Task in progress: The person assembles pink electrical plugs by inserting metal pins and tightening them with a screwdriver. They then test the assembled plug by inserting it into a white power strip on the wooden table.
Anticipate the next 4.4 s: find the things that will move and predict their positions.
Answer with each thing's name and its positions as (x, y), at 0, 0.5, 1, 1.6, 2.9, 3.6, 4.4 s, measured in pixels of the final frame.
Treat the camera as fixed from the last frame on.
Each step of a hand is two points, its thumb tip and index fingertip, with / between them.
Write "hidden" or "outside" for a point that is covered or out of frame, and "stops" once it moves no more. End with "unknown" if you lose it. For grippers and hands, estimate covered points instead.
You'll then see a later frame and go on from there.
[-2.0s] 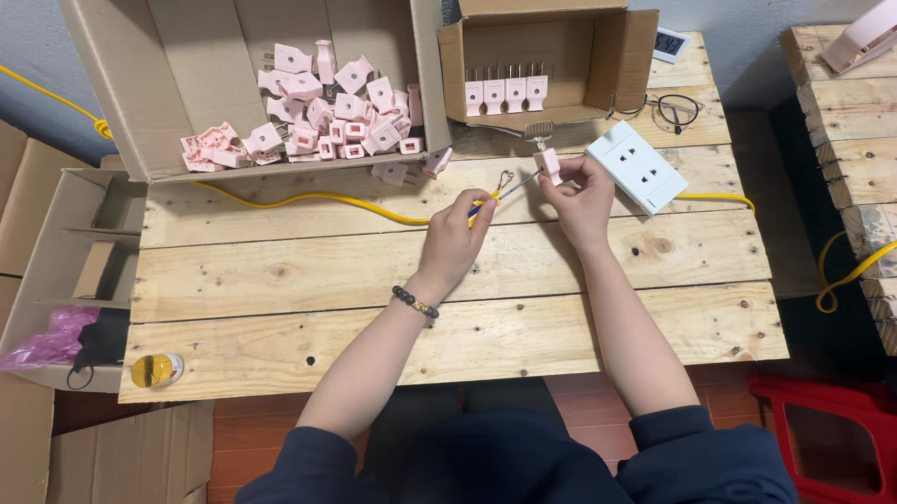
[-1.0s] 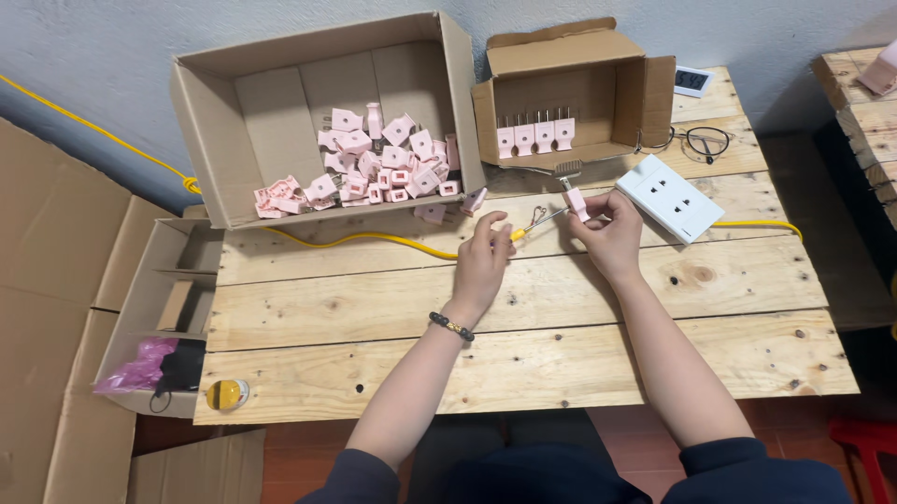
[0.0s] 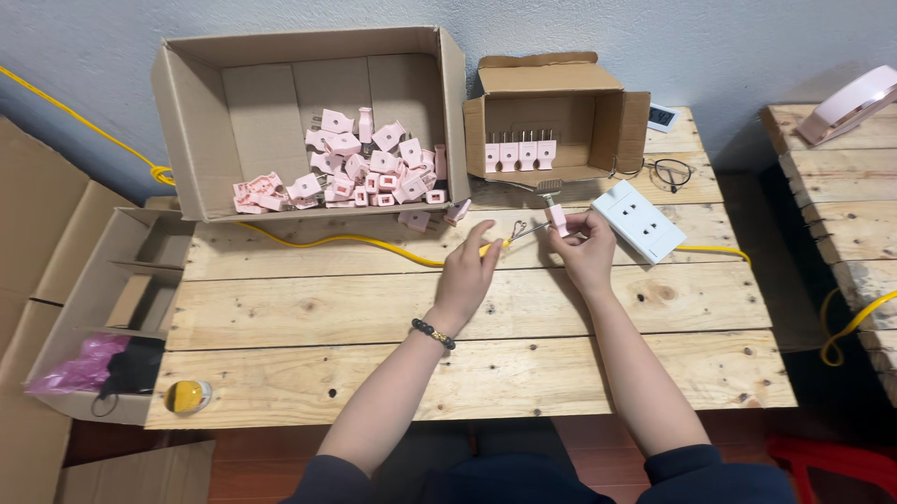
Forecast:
yellow and blue screwdriver: (499, 245) (501, 245) (504, 241) (500, 245) (513, 253) (513, 256) (524, 274)
pink two-pin plug: (558, 218) (557, 220) (559, 218) (557, 218) (566, 222) (563, 223) (595, 200)
left hand: (499, 242)/(493, 218) (502, 243)/(496, 221) (503, 246)/(503, 227) (497, 243)/(494, 221) (515, 257)/(521, 240) (520, 254)/(526, 246) (530, 277)/(533, 270)
right hand: (545, 228)/(562, 215) (545, 229)/(562, 217) (548, 229)/(565, 217) (545, 228)/(562, 215) (553, 237)/(567, 222) (553, 233)/(564, 218) (579, 204)/(594, 199)

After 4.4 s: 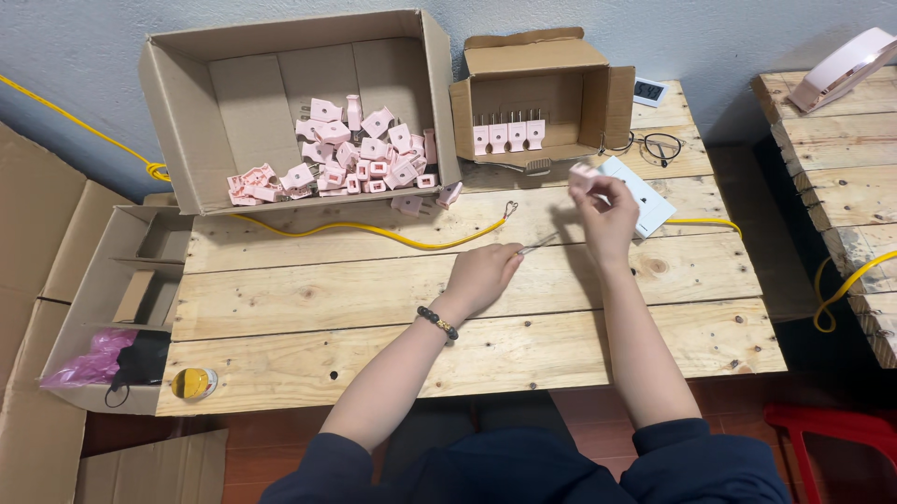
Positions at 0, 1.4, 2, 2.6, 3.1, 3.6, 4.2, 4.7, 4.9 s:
yellow and blue screwdriver: (516, 253) hidden hidden (497, 233) (501, 231) (499, 222) (493, 225) (492, 229) (494, 221)
pink two-pin plug: (583, 176) (555, 128) stops
pink two-pin plug: (450, 193) (452, 193) (502, 191) (553, 193) (555, 192) (551, 193) (551, 198) (552, 196) (556, 192)
left hand: (521, 255)/(525, 249) (524, 259)/(524, 256) (524, 262)/(522, 257) (504, 232)/(505, 215) (501, 234)/(505, 220) (496, 231)/(505, 218) (480, 216)/(491, 227) (477, 217)/(490, 225) (488, 230)/(484, 197)
right hand: (567, 181)/(582, 175) (446, 217)/(433, 208) (512, 214)/(513, 174) (547, 207)/(542, 190) (568, 195)/(548, 183) (563, 196)/(553, 179) (553, 208)/(552, 188) (553, 203)/(555, 182) (556, 203)/(559, 181)

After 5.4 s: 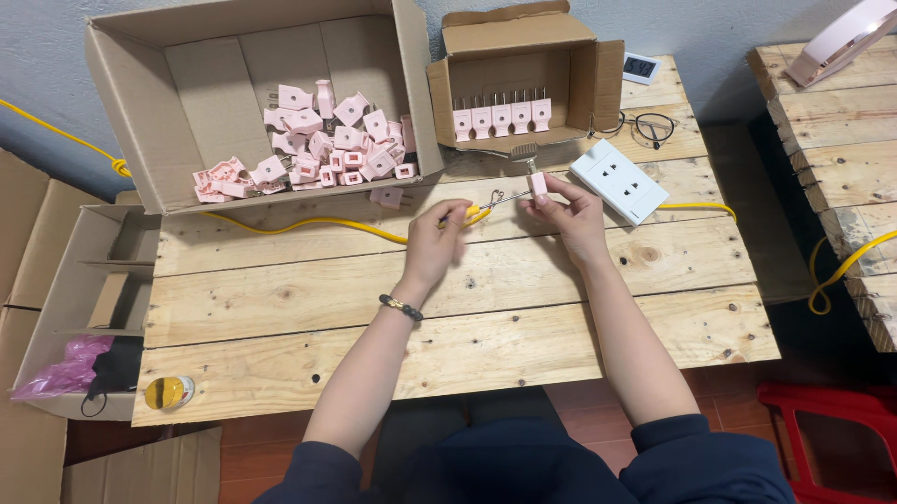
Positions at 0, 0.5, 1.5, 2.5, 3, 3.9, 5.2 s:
pink two-pin plug: (538, 185) (534, 188) (538, 182) (536, 184) (531, 187) (532, 189) (519, 203)
right hand: (535, 196)/(539, 171) (529, 199)/(534, 175) (533, 191)/(536, 167) (529, 191)/(534, 170) (525, 194)/(529, 172) (527, 195)/(534, 174) (517, 201)/(508, 196)

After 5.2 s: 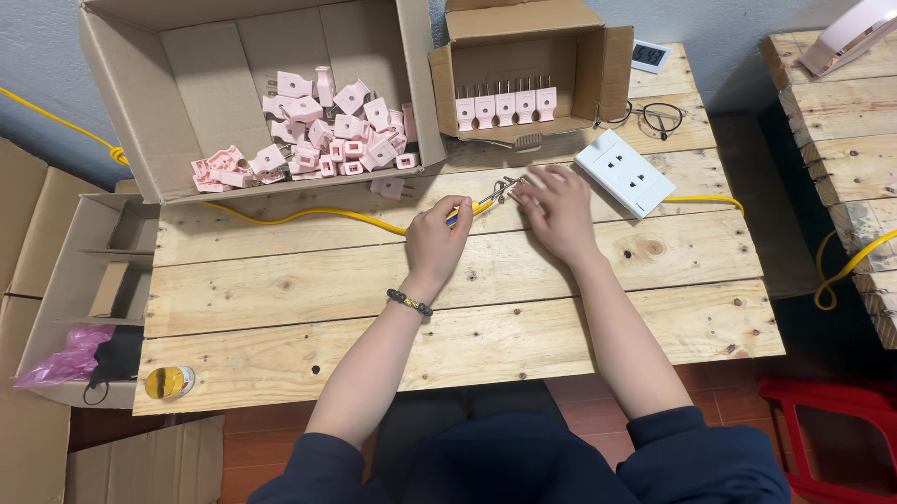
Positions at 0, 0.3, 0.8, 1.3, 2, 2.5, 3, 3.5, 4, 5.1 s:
metal plug pin: hidden (516, 180) (545, 171) (553, 168) (567, 157) (548, 180) stops
left hand: (465, 200)/(469, 204) (466, 201)/(470, 207) (468, 201)/(472, 207) (469, 204)/(473, 209) (472, 206)/(477, 209) (484, 208)/(482, 197) (482, 210)/(485, 198) (473, 204)/(483, 205) (476, 210)/(482, 185) (473, 195)/(479, 194)
right hand: (519, 192)/(511, 187) (515, 189)/(510, 182) (542, 182)/(548, 157) (551, 176)/(559, 155) (567, 169)/(570, 144) (559, 167)/(555, 161) (553, 175)/(551, 168) (542, 181)/(544, 175) (543, 175)/(547, 169) (534, 175)/(537, 167)

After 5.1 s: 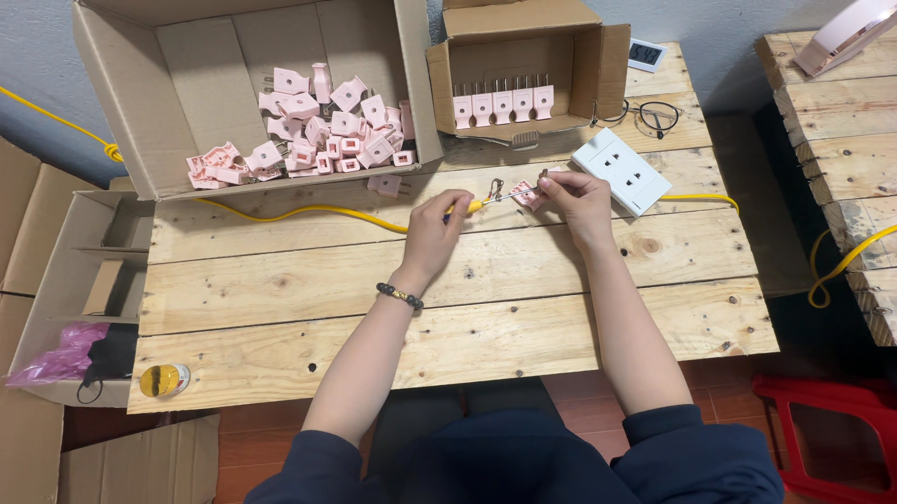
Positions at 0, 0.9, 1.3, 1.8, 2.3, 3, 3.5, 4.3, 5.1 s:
yellow and blue screwdriver: (474, 206) (438, 197) stops
metal plug pin: (542, 178) (538, 180) (523, 186) (519, 189) (519, 188) (515, 194) stops
left hand: (472, 192)/(479, 191) (474, 213)/(485, 195) (484, 225)/(505, 207) (483, 225)/(504, 209) (484, 223)/(505, 209) (481, 219)/(499, 203) (481, 221)/(502, 202) (437, 210)/(442, 189) (451, 193)/(449, 194)
right hand: (533, 172)/(536, 164) (531, 176)/(533, 170) (520, 184)/(519, 181) (515, 187)/(514, 181) (516, 187)/(516, 183) (513, 192)/(515, 187) (514, 192)/(517, 187) stops

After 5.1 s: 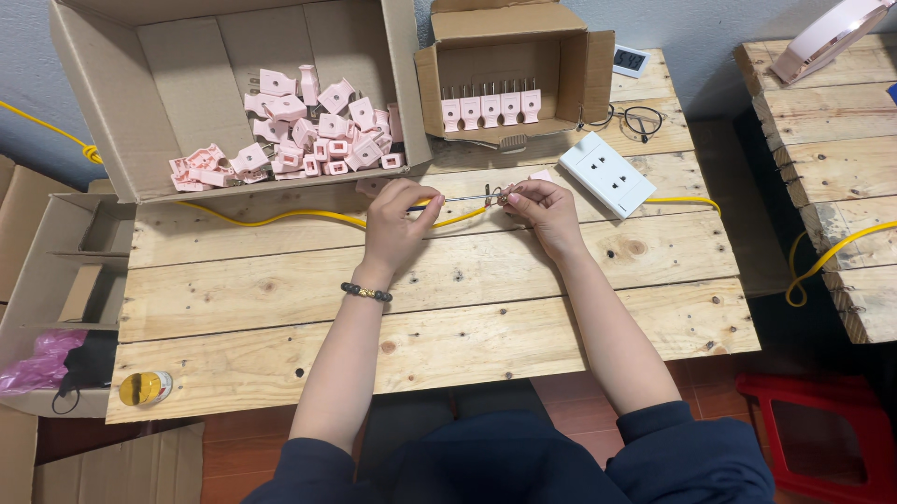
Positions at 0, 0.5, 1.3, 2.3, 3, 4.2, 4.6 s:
metal plug pin: (503, 199) (501, 199) (500, 202) (503, 202) (504, 199) (493, 160) (493, 160)
left hand: (439, 197)/(438, 198) (443, 200)/(441, 199) (438, 198)/(436, 195) (439, 193)/(441, 184) (447, 210)/(451, 190) stops
right hand: (505, 195)/(509, 188) (503, 198)/(508, 190) (499, 201)/(504, 192) (501, 197)/(506, 190) (505, 188)/(509, 183) (483, 214)/(481, 208) (500, 197)/(508, 189)

